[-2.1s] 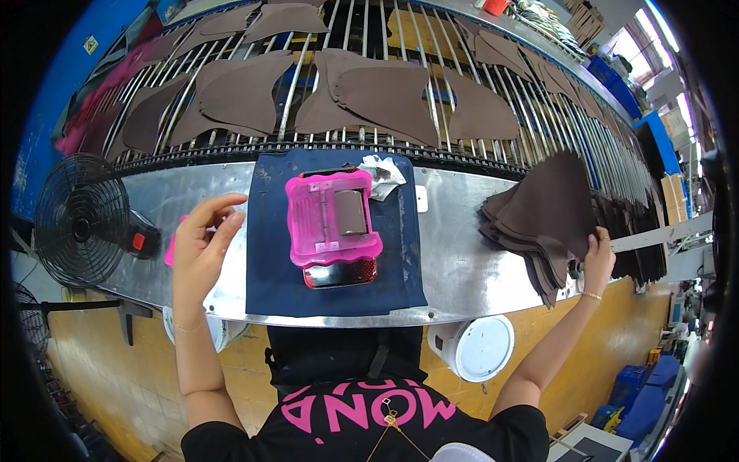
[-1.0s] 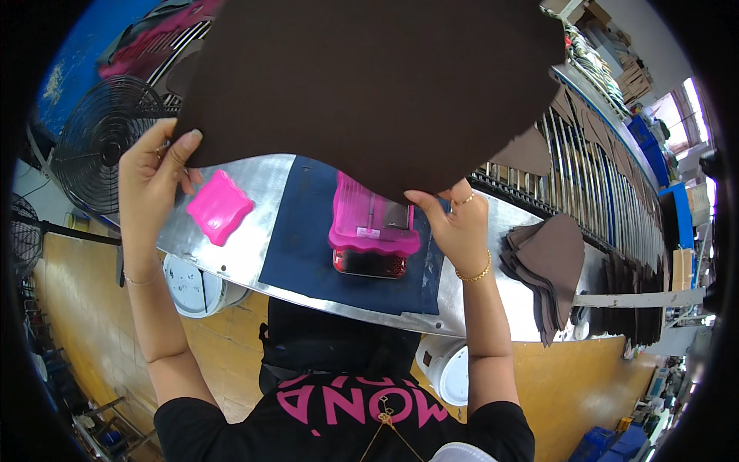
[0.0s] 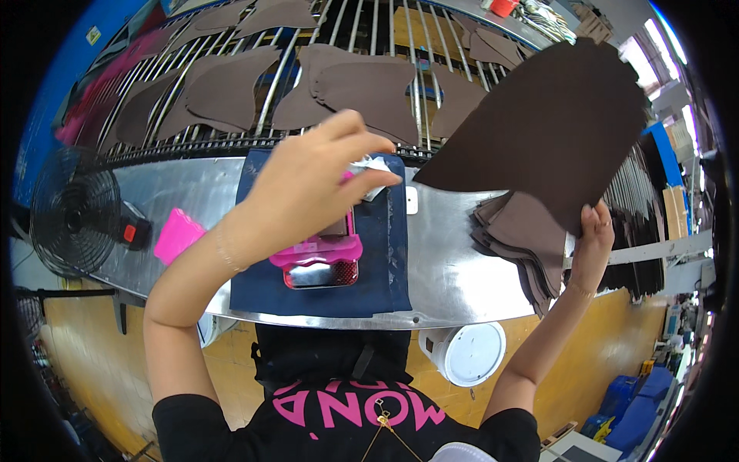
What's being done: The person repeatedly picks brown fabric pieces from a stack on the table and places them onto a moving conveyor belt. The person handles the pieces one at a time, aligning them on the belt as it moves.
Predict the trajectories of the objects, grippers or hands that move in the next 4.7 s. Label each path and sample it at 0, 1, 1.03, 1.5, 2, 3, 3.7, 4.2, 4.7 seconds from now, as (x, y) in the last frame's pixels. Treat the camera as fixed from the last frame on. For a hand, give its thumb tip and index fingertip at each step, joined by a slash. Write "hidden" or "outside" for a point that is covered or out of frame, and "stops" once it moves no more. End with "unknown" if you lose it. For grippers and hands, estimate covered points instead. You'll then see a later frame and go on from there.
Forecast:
brown fabric piece: (548, 133) (474, 109) (481, 108) (423, 115) stops
brown fabric piece: (531, 226) (531, 226) (531, 226) (532, 213) (531, 217) (280, 101) (356, 150) (519, 169) (545, 141)
left hand: (379, 181)/(378, 153) (203, 203)/(200, 184) (204, 203)/(201, 184) (214, 202)/(212, 183) (216, 216)/(215, 198) (123, 175)/(128, 155) (217, 204)/(217, 201) (341, 214)/(337, 206) (508, 31)/(507, 28)
right hand: (585, 201)/(584, 195) (521, 148)/(522, 142) (522, 149)/(522, 142) (553, 249)/(564, 250) (554, 257)/(569, 261) (380, 189)/(390, 163) (416, 216)/(422, 208) (541, 251)/(543, 244) (579, 213)/(586, 206)

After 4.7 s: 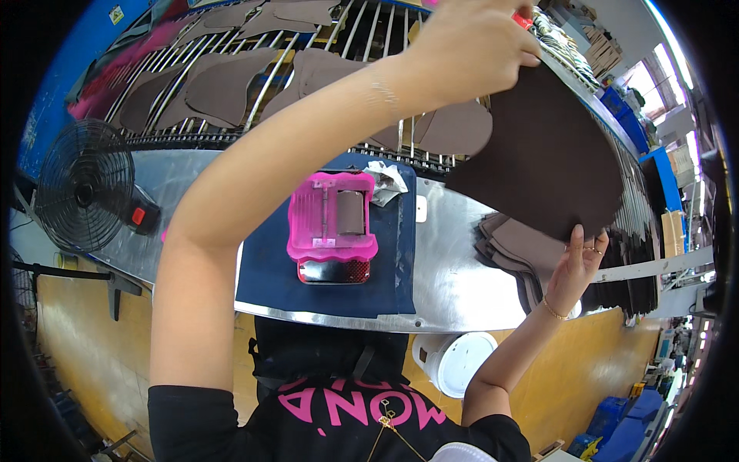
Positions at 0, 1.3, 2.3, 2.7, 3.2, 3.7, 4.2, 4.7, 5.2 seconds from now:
brown fabric piece: (548, 159) (457, 109) stops
brown fabric piece: (529, 244) (529, 244) (532, 234) (535, 235) (536, 236) (488, 109) (298, 97) (415, 167) (548, 152)
left hand: (522, 59)/(521, 55) (187, 178)/(169, 155) (205, 187)/(186, 157) unknown
right hand: (577, 228)/(584, 222) (497, 136)/(494, 144) (550, 271)/(560, 282) (554, 274)/(567, 279) (562, 279)/(573, 274) (583, 210)/(583, 192) (346, 196)/(357, 181) (431, 234)/(436, 230) (591, 243)/(592, 235)

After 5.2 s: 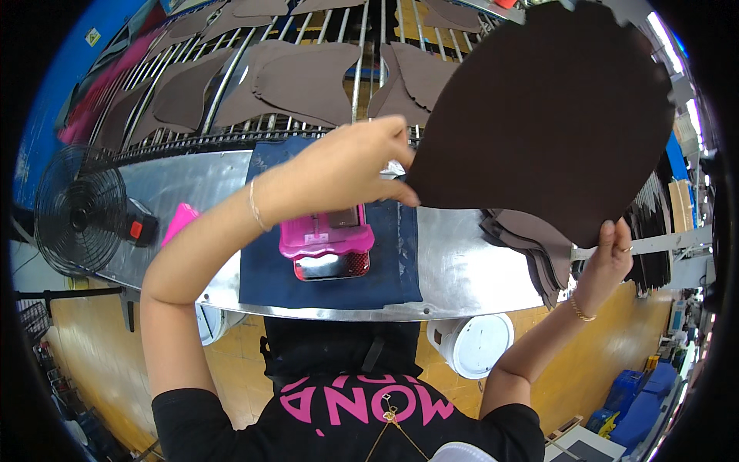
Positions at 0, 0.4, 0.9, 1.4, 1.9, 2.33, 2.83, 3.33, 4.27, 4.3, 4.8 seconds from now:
brown fabric piece: (552, 125) (502, 97) (442, 79) (442, 96) stops
brown fabric piece: (538, 234) (538, 234) (538, 234) (538, 234) (538, 234) (552, 214) (548, 216) (560, 214) (279, 89) (283, 91) (403, 164)
left hand: (410, 189)/(401, 168) (475, 20)/(462, 25) (403, 74)/(383, 58) (415, 85)/(396, 76) (326, 67)/(322, 50) (185, 151)/(180, 126) (206, 173)/(205, 142) (230, 171)/(232, 145) (116, 173)/(122, 166) (121, 175)/(127, 169) (266, 188)/(264, 181)
right hand: (602, 220)/(602, 212) (595, 209)/(605, 201) (480, 271)/(484, 266) (480, 272)/(482, 270) (484, 265)/(486, 263) (551, 245)/(566, 251) (551, 244)/(567, 250) (588, 251)/(590, 244) (342, 193)/(346, 175) (346, 194)/(349, 179) (452, 225)/(457, 218)

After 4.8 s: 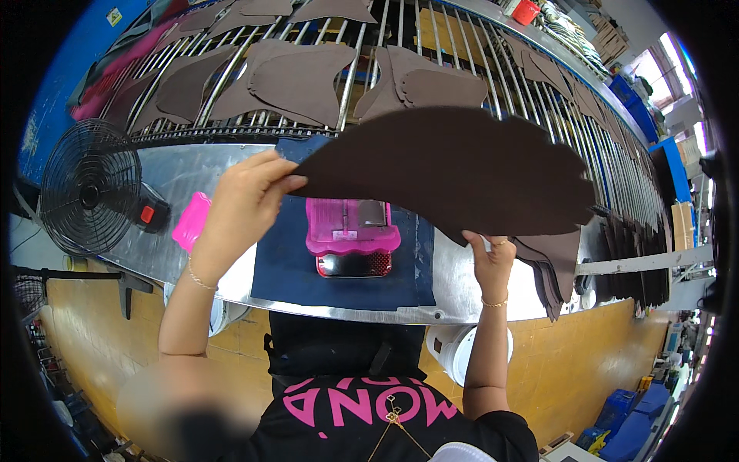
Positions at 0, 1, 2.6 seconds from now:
brown fabric piece: (450, 167) (568, 114) (528, 126)
left hand: (296, 182)/(294, 175) (286, 185)/(287, 154) (270, 213)/(270, 183)
right hand: (468, 233)/(473, 227) (546, 158)/(551, 148) (562, 272)/(570, 282)

